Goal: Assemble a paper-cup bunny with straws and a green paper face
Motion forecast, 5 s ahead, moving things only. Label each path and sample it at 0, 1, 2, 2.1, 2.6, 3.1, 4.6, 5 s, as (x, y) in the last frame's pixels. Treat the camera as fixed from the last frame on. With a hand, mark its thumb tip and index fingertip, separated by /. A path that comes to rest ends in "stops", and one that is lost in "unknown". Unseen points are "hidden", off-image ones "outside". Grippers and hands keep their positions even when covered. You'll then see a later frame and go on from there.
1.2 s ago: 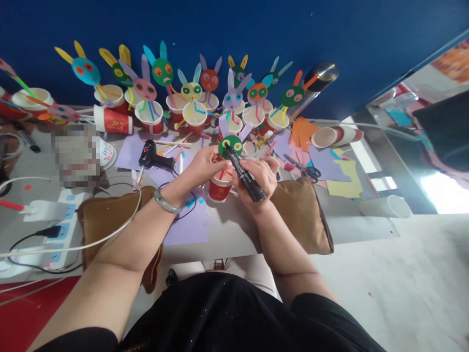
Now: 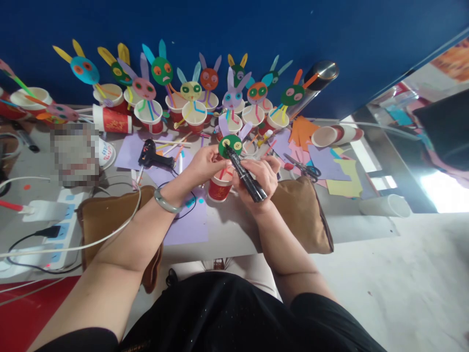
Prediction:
black marker pen: (246, 177) (247, 176) (247, 177) (247, 177) (257, 179) (257, 176) stops
right hand: (233, 171)/(239, 163) (235, 171)/(239, 163) (236, 169)/(241, 165) (236, 169)/(241, 165) (245, 172)/(251, 168) (245, 171)/(252, 165) stops

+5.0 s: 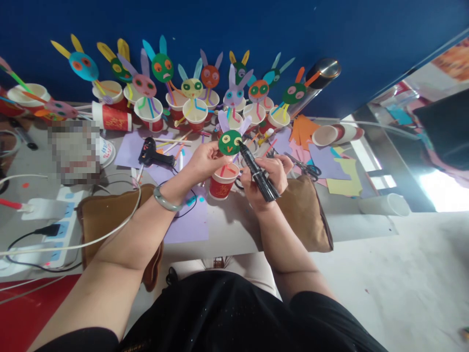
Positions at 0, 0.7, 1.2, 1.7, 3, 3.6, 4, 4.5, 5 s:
right hand: (246, 168)/(252, 162) (247, 169)/(253, 163) (247, 170)/(256, 165) (246, 169)/(254, 164) (248, 175)/(258, 170) (239, 171)/(248, 167) stops

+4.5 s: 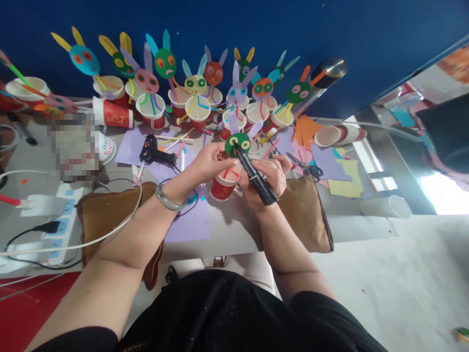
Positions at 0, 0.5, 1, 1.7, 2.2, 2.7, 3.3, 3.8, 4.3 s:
red cup bunny with green face and lilac ears: (229, 170) (229, 170) (229, 170) (222, 161) (208, 149) (206, 142) (211, 144) (225, 142) (235, 125)
black marker pen: (255, 176) (255, 176) (256, 176) (269, 169) (262, 166) (261, 165) (240, 162) (233, 155) (250, 144)
left hand: (244, 164)/(236, 160) (239, 161)/(237, 159) (240, 163)/(236, 159) (232, 154)/(227, 150) (214, 140)/(211, 138) (211, 134)/(209, 129) (218, 137)/(215, 132) (219, 141)/(218, 120) (212, 161)/(220, 155)
right hand: (242, 170)/(250, 165) (242, 170)/(251, 164) (242, 171)/(251, 164) (254, 167)/(262, 154) (248, 162)/(252, 150) (250, 161)/(253, 150) (225, 167)/(226, 152) (220, 159)/(223, 145) (236, 145)/(242, 130)

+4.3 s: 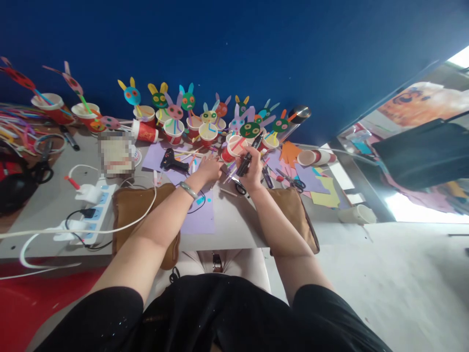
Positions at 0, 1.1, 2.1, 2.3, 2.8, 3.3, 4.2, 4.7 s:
red cup bunny with green face and lilac ears: (238, 144) (222, 147) stops
black marker pen: (248, 157) (226, 156) (273, 179) (277, 184) (264, 177) (259, 174) stops
left hand: (217, 171)/(223, 167) (214, 171)/(206, 161) (206, 159)/(206, 160) (206, 161)/(204, 161) stops
right hand: (238, 158)/(243, 148) (222, 158)/(223, 148) (263, 175)/(266, 164) (270, 182)/(270, 176) (264, 178)/(262, 172) (266, 177)/(263, 170) (265, 180)/(262, 173) (219, 151)/(212, 148)

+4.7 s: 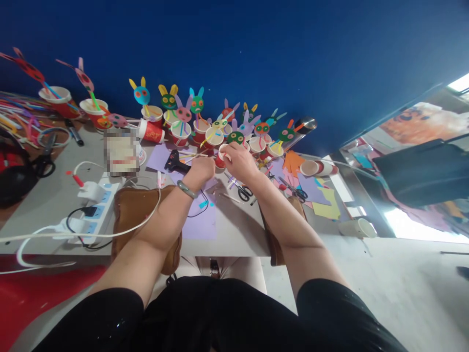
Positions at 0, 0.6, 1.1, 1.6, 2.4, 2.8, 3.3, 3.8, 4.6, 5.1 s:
left hand: (209, 168)/(208, 166) (208, 164)/(207, 160) (206, 169)/(210, 163) (205, 167)/(207, 163) (202, 169)/(204, 165) (199, 173)/(199, 165) (194, 161)/(193, 158) (189, 158)/(189, 155) (188, 157)/(188, 158) (186, 153)/(186, 154)
right hand: (225, 156)/(218, 153) (214, 148)/(211, 148) (214, 144)/(209, 144) (214, 143)/(209, 144) (213, 159)/(207, 157) (203, 165)/(201, 157) (198, 163)/(195, 160) (194, 173)/(188, 171) (233, 186)/(228, 186) (214, 171)/(210, 169)

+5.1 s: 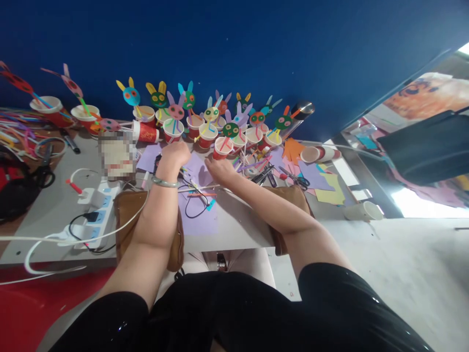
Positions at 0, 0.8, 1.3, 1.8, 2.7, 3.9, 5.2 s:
left hand: (183, 152)/(183, 152) (154, 122)/(163, 119) (148, 117)/(157, 116) (152, 112)/(159, 116) (161, 111)/(168, 118) (169, 112)/(173, 118) (183, 108)/(184, 121)
right hand: (212, 167)/(209, 166) (182, 160)/(180, 158) (174, 166)/(179, 163) (186, 162)/(182, 158) (232, 168)/(232, 155) (219, 151)/(222, 151) (202, 196)/(205, 194)

